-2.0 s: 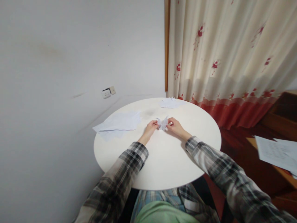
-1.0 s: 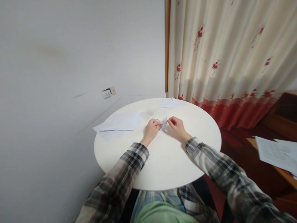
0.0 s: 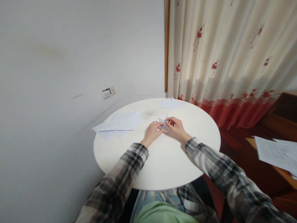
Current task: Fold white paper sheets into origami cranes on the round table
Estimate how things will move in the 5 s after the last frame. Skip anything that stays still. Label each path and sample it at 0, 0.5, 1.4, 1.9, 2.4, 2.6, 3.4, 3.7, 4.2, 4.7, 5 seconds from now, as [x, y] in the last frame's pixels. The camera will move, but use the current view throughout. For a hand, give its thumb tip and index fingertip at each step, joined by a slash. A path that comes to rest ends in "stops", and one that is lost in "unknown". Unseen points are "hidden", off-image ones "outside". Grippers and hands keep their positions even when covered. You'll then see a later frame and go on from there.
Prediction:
left hand: [163, 128]/[164, 126] [161, 128]/[162, 125] [159, 129]/[162, 125] [159, 129]/[161, 125] [159, 129]/[161, 125] [159, 128]/[161, 125] [153, 124]/[152, 122] [155, 125]/[155, 124] [155, 126]/[156, 126] stops
right hand: [167, 123]/[166, 122] [167, 124]/[165, 122] [166, 127]/[164, 127] [166, 127]/[164, 127] [166, 127]/[164, 127] [168, 126]/[164, 124] [168, 126]/[166, 120] [169, 125]/[167, 120] [170, 125]/[166, 124] [169, 126]/[165, 124] [168, 126]/[166, 126]

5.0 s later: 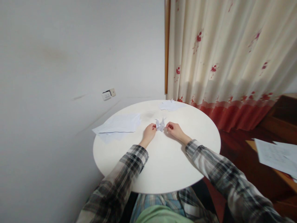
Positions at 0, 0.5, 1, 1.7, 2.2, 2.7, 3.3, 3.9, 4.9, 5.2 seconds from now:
white origami crane: [161, 126] [162, 126] [165, 124] [199, 114] stops
white paper sheet: [121, 124] [121, 124] [121, 124] [121, 124] [121, 124] [125, 124] [128, 121] [155, 113] [159, 131] [158, 132]
left hand: [155, 128]/[158, 128] [155, 128]/[158, 128] [155, 128]/[158, 128] [154, 129]/[157, 129] [153, 128]/[155, 126] [139, 126]/[131, 124] [138, 126]/[133, 122] [160, 128]/[162, 127] [162, 132]/[164, 126] [159, 129]/[157, 124]
right hand: [168, 128]/[166, 128] [167, 127]/[166, 126] [170, 125]/[169, 125] [201, 117]/[202, 118] [204, 115]/[206, 115] [184, 127]/[182, 125] [179, 124]/[180, 125] [180, 117]/[178, 121] [160, 131]/[161, 125] [158, 131]/[161, 125]

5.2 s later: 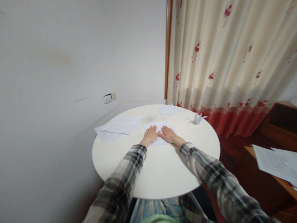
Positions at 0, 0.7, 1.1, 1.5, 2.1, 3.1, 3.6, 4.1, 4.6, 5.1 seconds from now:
left hand: [159, 132]/[157, 127] [159, 131]/[159, 127] [157, 131]/[154, 126] [155, 129]/[150, 126] [150, 129]/[147, 125] [151, 127]/[148, 125] [154, 129]/[149, 123] [149, 123]/[149, 121] [150, 124]/[152, 125] [158, 136]/[160, 131]
right hand: [159, 134]/[162, 128] [160, 131]/[159, 126] [158, 131]/[162, 125] [161, 128]/[166, 124] [168, 127]/[172, 123] [170, 126]/[176, 122] stops

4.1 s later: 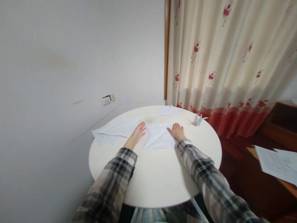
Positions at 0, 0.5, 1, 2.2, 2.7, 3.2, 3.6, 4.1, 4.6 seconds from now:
white paper sheet: [160, 137] [159, 136] [159, 134] [159, 130] [159, 136] [156, 136] [156, 137] [157, 148] [154, 140]
left hand: [144, 124]/[145, 122] [145, 126]/[147, 127] [153, 138]/[155, 133] [151, 133]/[151, 129] [148, 133]/[148, 133] unknown
right hand: [168, 128]/[174, 124] [169, 129]/[175, 124] [168, 128]/[174, 124] [171, 130]/[168, 128] unknown

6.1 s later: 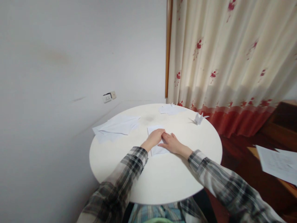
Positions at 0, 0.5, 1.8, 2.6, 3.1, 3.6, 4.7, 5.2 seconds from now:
white paper sheet: [158, 141] [165, 138] [165, 140] [165, 138] [165, 137] [164, 134] [160, 133] [159, 133]
left hand: [162, 134]/[166, 131] [163, 134]/[161, 133] [158, 134]/[157, 129] [168, 138]/[169, 131] [169, 140]/[167, 133] [169, 137]/[168, 131] [160, 133]/[163, 130] [159, 133]/[161, 128]
right hand: [158, 145]/[160, 134] [171, 134]/[169, 127] [172, 139]/[171, 131] [172, 135]/[171, 131] [176, 130]/[180, 125] unknown

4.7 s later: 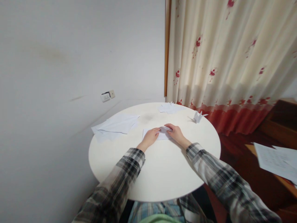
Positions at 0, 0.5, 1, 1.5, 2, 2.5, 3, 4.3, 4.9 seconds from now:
white paper sheet: [158, 133] [157, 133] [156, 134] [156, 134] [156, 134] [156, 133] [154, 134] [155, 132] [159, 125]
left hand: [158, 133]/[161, 130] [157, 133]/[159, 128] [157, 133]/[160, 130] [160, 134]/[160, 129] [161, 135]/[159, 129] [160, 135]/[160, 129] [159, 135]/[161, 129] [167, 137]/[164, 131] [157, 126]/[160, 124]
right hand: [169, 132]/[165, 126] [166, 137]/[161, 135] [164, 136]/[161, 137] [163, 138]/[161, 137] [165, 137]/[163, 136] [164, 138]/[162, 137] [164, 140]/[161, 137] [177, 126]/[178, 127] [172, 129]/[170, 125]

